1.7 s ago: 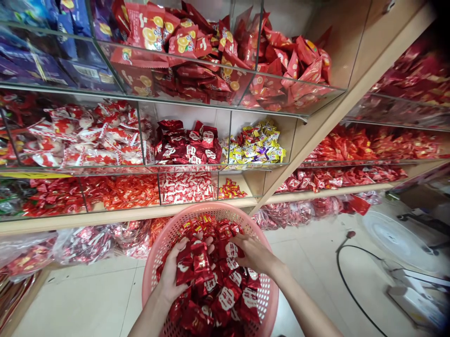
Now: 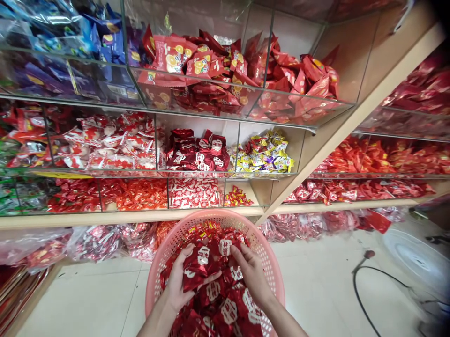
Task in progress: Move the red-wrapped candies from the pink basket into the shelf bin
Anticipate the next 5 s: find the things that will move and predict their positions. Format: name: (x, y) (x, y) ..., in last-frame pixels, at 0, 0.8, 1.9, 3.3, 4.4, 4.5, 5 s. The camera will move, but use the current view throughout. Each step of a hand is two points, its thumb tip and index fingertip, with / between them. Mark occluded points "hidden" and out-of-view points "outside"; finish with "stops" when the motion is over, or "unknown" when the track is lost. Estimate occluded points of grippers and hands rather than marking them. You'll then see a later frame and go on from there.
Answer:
handful of dark red candy packets: (198, 267) (192, 265) (199, 280) (197, 274) (192, 281) (191, 275) (195, 270)
left hand: (196, 247)/(203, 241) (189, 248)/(199, 239) (204, 256)/(208, 257) (200, 250)/(210, 243) (197, 252)/(212, 252) (195, 248)/(209, 246) (197, 243)/(210, 238)
right hand: (233, 247)/(233, 260) (231, 281)/(226, 278) (211, 268)/(209, 257) (251, 273)/(246, 260) (248, 262)/(247, 256) (249, 275)/(244, 263) (241, 303)/(231, 287)

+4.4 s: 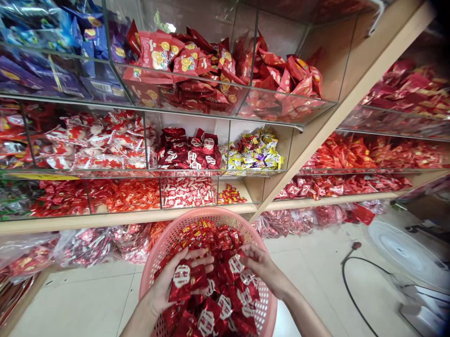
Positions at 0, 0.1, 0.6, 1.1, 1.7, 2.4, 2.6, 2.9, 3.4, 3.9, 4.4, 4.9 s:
handful of dark red candy packets: (186, 279) (184, 273) (188, 268) (196, 276) (194, 279) hidden hidden hidden hidden hidden hidden hidden
dark red candy packet: hidden hidden hidden hidden (231, 255) (225, 255) (226, 265) (225, 271) hidden hidden hidden hidden
dark red candy packet: hidden hidden hidden hidden hidden hidden hidden hidden hidden (231, 263) (242, 260) (234, 265)
left hand: (190, 251)/(205, 250) (188, 246)/(202, 244) (190, 242)/(204, 236) (203, 254)/(215, 246) (203, 256)/(210, 246) (224, 256)/(223, 259) (227, 265)/(224, 268) (229, 271)/(224, 274) (249, 293)/(249, 298) (238, 241)/(242, 235) (246, 246)/(249, 239) (242, 262)/(242, 266)
right hand: (241, 257)/(240, 252) (241, 270)/(237, 259) (234, 298)/(225, 283) (215, 285)/(202, 274) (241, 256)/(241, 265) (230, 258)/(230, 258) (230, 259)/(230, 263) (233, 261)/(239, 272) (263, 282)/(264, 293) (251, 264)/(246, 261) (242, 263)/(240, 264) (244, 253)/(240, 258)

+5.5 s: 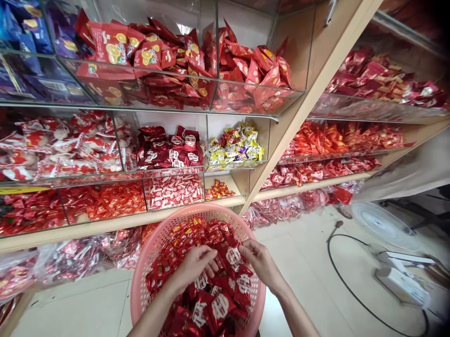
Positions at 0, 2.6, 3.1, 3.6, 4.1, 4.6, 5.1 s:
dark red candy packet with white label: hidden (174, 132) (174, 135) (167, 135) (206, 244) (180, 290) (185, 335)
left hand: (219, 252)/(217, 260) (186, 136)/(182, 137) (181, 144)/(181, 135) (179, 140)/(173, 130) (221, 251)/(218, 234) (180, 283)/(179, 283) (185, 323)/(190, 318)

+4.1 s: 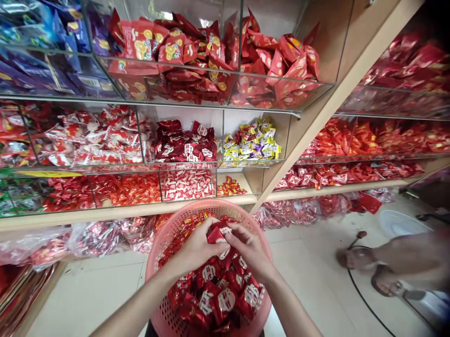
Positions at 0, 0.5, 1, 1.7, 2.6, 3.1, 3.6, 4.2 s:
dark red candy packet with white label: (217, 236) (190, 276) (192, 317) (187, 314) hidden hidden hidden hidden
left hand: (231, 245)/(228, 228) (190, 270)/(188, 269) (193, 307)/(197, 303) (212, 279)/(214, 276) (209, 272)/(208, 281) unknown
right hand: (230, 234)/(224, 227) (231, 253)/(228, 256) (227, 257)/(226, 249) (232, 261)/(229, 254) (239, 228)/(235, 227) (197, 149)/(200, 146) (202, 161)/(200, 146) (203, 145)/(201, 144)

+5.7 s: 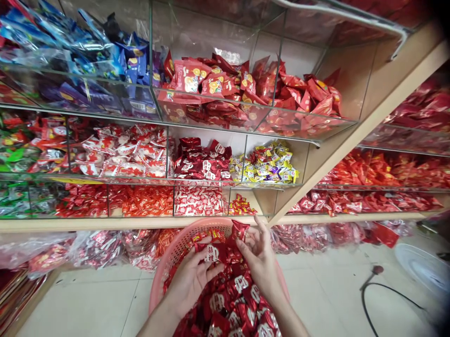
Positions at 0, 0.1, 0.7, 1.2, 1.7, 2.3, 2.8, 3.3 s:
dark red candy packet with white label: (212, 254) (214, 254) (223, 259) (219, 255) (220, 254) (220, 262) (225, 265) hidden
dark red candy packet: (239, 231) (239, 233) (239, 242) (239, 249) (246, 261) (234, 269) (233, 279) hidden
left hand: (210, 249)/(209, 235) (212, 248)/(213, 237) (220, 260)/(219, 255) (216, 252)/(217, 245) (217, 256)/(213, 245) (219, 259)/(216, 249) (229, 269)/(223, 255) (230, 287)/(232, 282)
right hand: (242, 240)/(254, 217) (237, 248)/(238, 228) (221, 276)/(219, 243) (234, 254)/(237, 246) (251, 256)/(242, 251) (239, 268)/(242, 271) (247, 271)/(247, 268) (258, 277)/(256, 273)

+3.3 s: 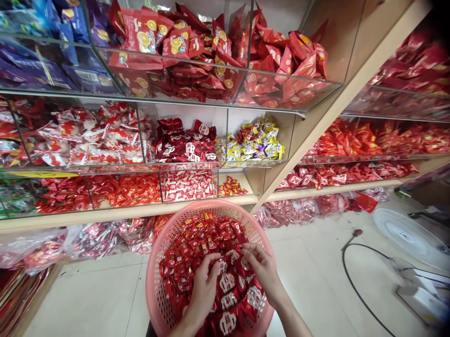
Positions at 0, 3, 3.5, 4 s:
dark red candy packet with white label: hidden (189, 143) (191, 141) (202, 129)
left hand: (219, 261)/(221, 257) (189, 149)/(191, 140) (190, 152)/(191, 143) (196, 132)/(198, 119)

